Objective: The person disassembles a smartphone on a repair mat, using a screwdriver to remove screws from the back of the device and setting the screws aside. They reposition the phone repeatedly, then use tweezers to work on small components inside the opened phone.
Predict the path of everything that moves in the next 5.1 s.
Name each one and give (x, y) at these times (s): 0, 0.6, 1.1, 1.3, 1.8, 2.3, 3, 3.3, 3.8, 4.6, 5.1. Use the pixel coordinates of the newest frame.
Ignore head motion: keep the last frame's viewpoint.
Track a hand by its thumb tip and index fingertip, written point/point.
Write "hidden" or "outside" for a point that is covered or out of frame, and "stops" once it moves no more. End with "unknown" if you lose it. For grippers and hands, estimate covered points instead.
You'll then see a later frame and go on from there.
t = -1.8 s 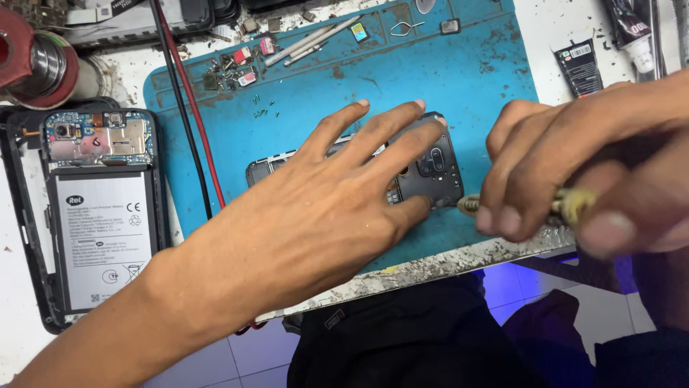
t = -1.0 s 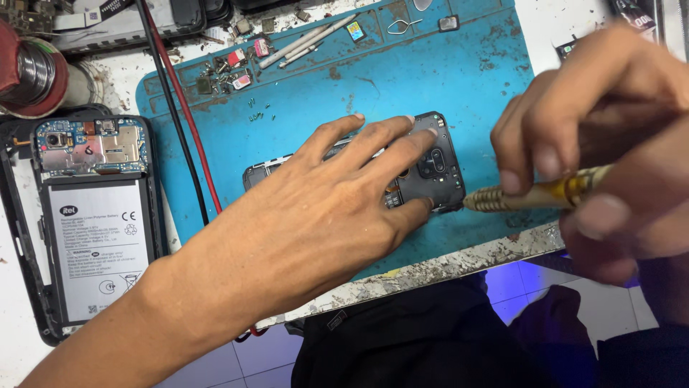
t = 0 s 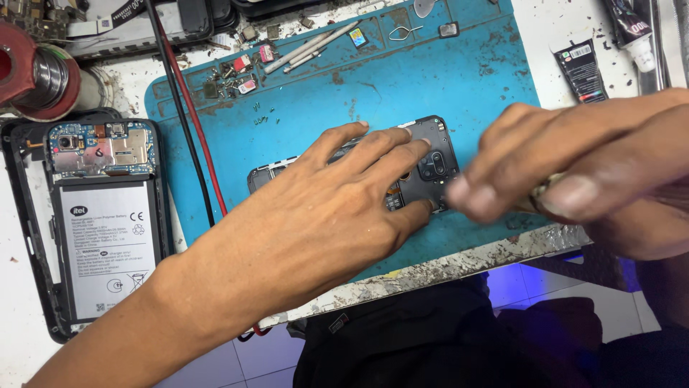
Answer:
cream-handled screwdriver: (541, 196) (553, 147) (593, 122) (588, 117) (578, 114) (580, 179) (574, 146) (556, 162) (566, 152) (561, 147) (570, 155)
left hand: (377, 225)/(401, 203) (396, 223)/(394, 195) (422, 224)/(409, 191) (379, 209)/(389, 185) (374, 232)/(391, 216) (378, 230)/(381, 220) (235, 118)/(220, 118) (230, 112)/(221, 109) (243, 111)/(223, 105) (403, 261)/(420, 204) (408, 278)/(421, 211)
right hand: (623, 197)/(555, 210) (523, 171)/(541, 79) (619, 139)/(571, 106) (579, 131)/(569, 93) (540, 146)/(538, 115) (611, 172)/(580, 149) (601, 124)/(563, 126) (604, 148)/(569, 143) (581, 152)/(519, 107) (614, 135)/(569, 128) (615, 149)/(559, 120)

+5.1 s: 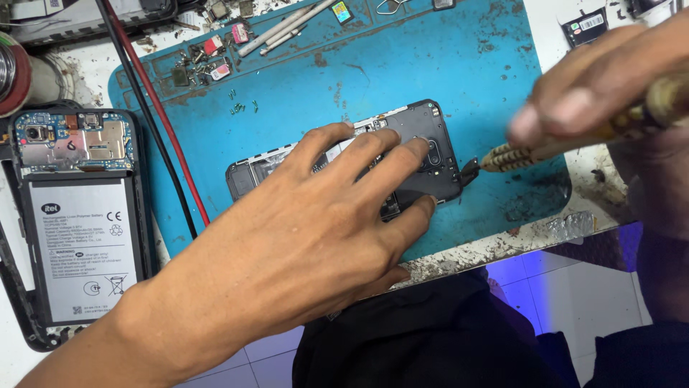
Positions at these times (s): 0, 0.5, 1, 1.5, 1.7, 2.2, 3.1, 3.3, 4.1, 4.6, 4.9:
cream-handled screwdriver: (576, 139) (592, 110) (611, 78) (487, 38) (491, 41) (483, 42) (474, 44) (473, 43) (500, 50) (494, 42) (502, 27)
left hand: (400, 275)/(413, 203) (415, 229)/(392, 186) (398, 195)/(394, 167) (356, 210)/(383, 181) (350, 212)/(371, 189) (341, 209)/(361, 177) (326, 234)/(377, 201) (327, 233)/(377, 201) (346, 227)/(382, 193) (228, 111)/(211, 89) (240, 111)/(209, 100)
right hand: (627, 132)/(565, 100) (589, 127)/(545, 96) (644, 42)/(554, 29) (531, 16)/(509, 41) (541, 27)/(523, 50) (532, 27)/(507, 52) (524, 35)/(495, 47) (527, 40)/(497, 48) (521, 74)/(496, 56) (539, 53)/(513, 44) (548, 36)/(520, 31)

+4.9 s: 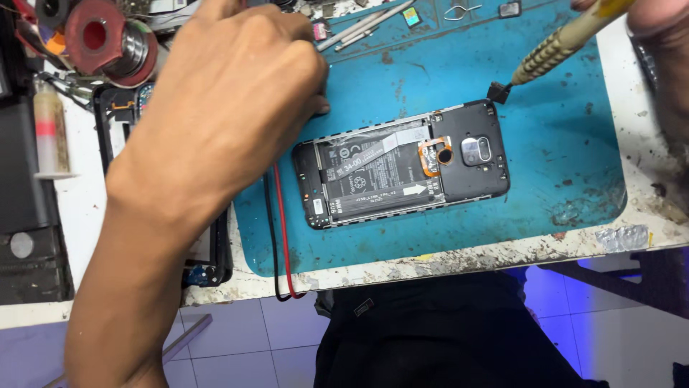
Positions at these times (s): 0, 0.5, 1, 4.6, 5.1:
cream-handled screwdriver: (567, 38) (583, 25) (570, 7) hidden hidden
opened phone with white itel battery: (199, 237) (199, 237) (199, 237) (95, 188) (88, 191)
left hand: (311, 99)/(286, 86) (294, 76)/(278, 81) (218, 72)/(186, 16) (164, 176)/(10, 151) (158, 181)/(1, 154)
right hand: (617, 47)/(587, 43) (620, 30)/(586, 35) outside unknown

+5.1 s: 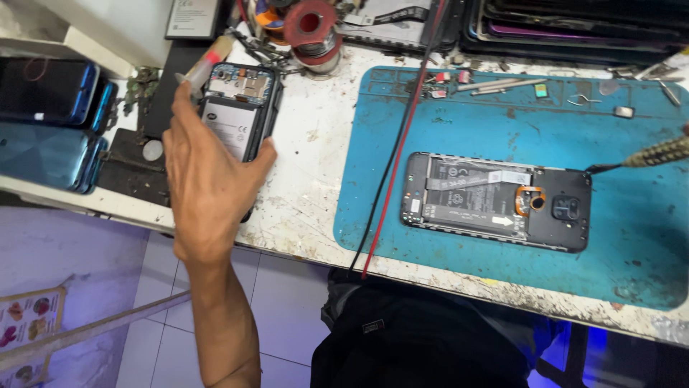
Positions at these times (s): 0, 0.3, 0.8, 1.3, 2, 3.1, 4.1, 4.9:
cream-handled screwdriver: hidden outside outside outside outside (638, 163) outside outside
opened black smartphone with orange flex cable: (495, 203) (495, 203) (495, 203) (491, 204) (479, 211) (504, 209) stops
opened phone with white itel battery: (229, 135) (220, 144) (316, 146) stops
left hand: (268, 149)/(181, 84) (258, 162)/(177, 98) (596, 192)/(625, 103) (641, 176)/(653, 46) (572, 200)/(607, 110) (367, 74)/(361, 34) (386, 122)/(381, 103) (288, 116)/(295, 91)

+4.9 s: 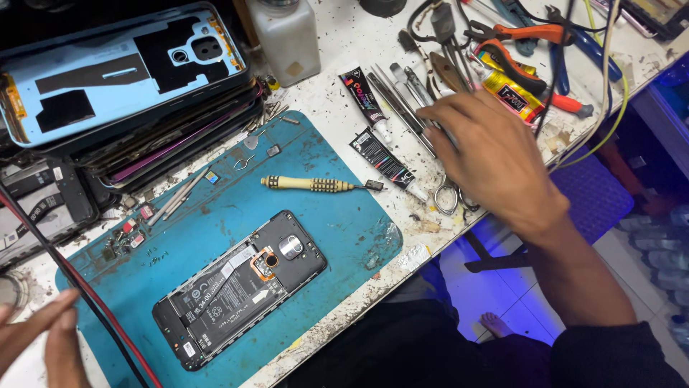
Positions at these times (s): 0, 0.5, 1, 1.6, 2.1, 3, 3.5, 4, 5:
opened black smartphone with orange flex cable: (240, 290) (240, 290) (240, 290) (240, 290) (240, 290) (232, 289) (192, 303) (172, 299) (196, 306)
metal tweezers: (396, 105) (374, 118) (358, 191) (324, 363) (373, 199) (547, 169) hidden hidden (406, 314)
metal utility knife: (415, 99) (376, 141) (339, 181) (380, 175) stops
left hand: (50, 336)/(40, 305) (165, 345)/(174, 333) (234, 339)/(214, 308) (272, 342)/(256, 336) (275, 276)/(261, 238) (263, 317)/(202, 272) (265, 328)/(202, 282) (269, 324)/(198, 275) (292, 341)/(211, 277)
right hand: (431, 131)/(423, 113) (400, 129)/(392, 113) (386, 217)/(362, 208) outside/(334, 381) (357, 214)/(356, 196) (499, 125)/(520, 108) unknown

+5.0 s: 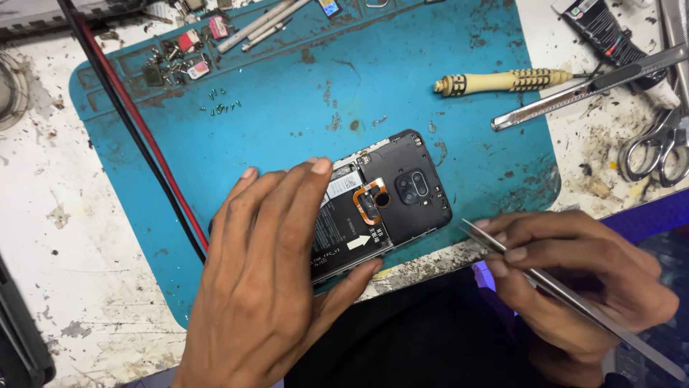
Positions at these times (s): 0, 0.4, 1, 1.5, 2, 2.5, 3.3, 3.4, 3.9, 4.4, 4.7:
opened black smartphone with orange flex cable: (339, 216) (325, 213) (326, 211) (311, 215) (316, 209) (318, 207) (316, 204) (315, 204) (318, 203) (322, 204) (324, 205)
metal tweezers: (571, 300) (558, 299) (492, 294) (530, 312) (536, 299) (528, 295) (532, 284) (520, 300) (468, 310) (463, 314) (462, 315)
left hand: (373, 267)/(315, 164) (401, 264)/(356, 153) (403, 263)/(350, 150) (391, 261)/(349, 156) (391, 264)/(353, 159) (394, 266)/(354, 162) (398, 268)/(350, 160) (397, 267)/(349, 162) (396, 268)/(345, 162) (389, 267)/(343, 162) (385, 267)/(345, 161)
right hand: (489, 257)/(513, 242) (473, 262)/(493, 244) (446, 268)/(463, 264) (453, 274)/(479, 256) (466, 260)/(493, 241) (452, 266)/(471, 243) (458, 268)/(467, 254) (450, 273)/(462, 262) (424, 282)/(435, 286) (421, 286)/(435, 294) (417, 281)/(426, 290)

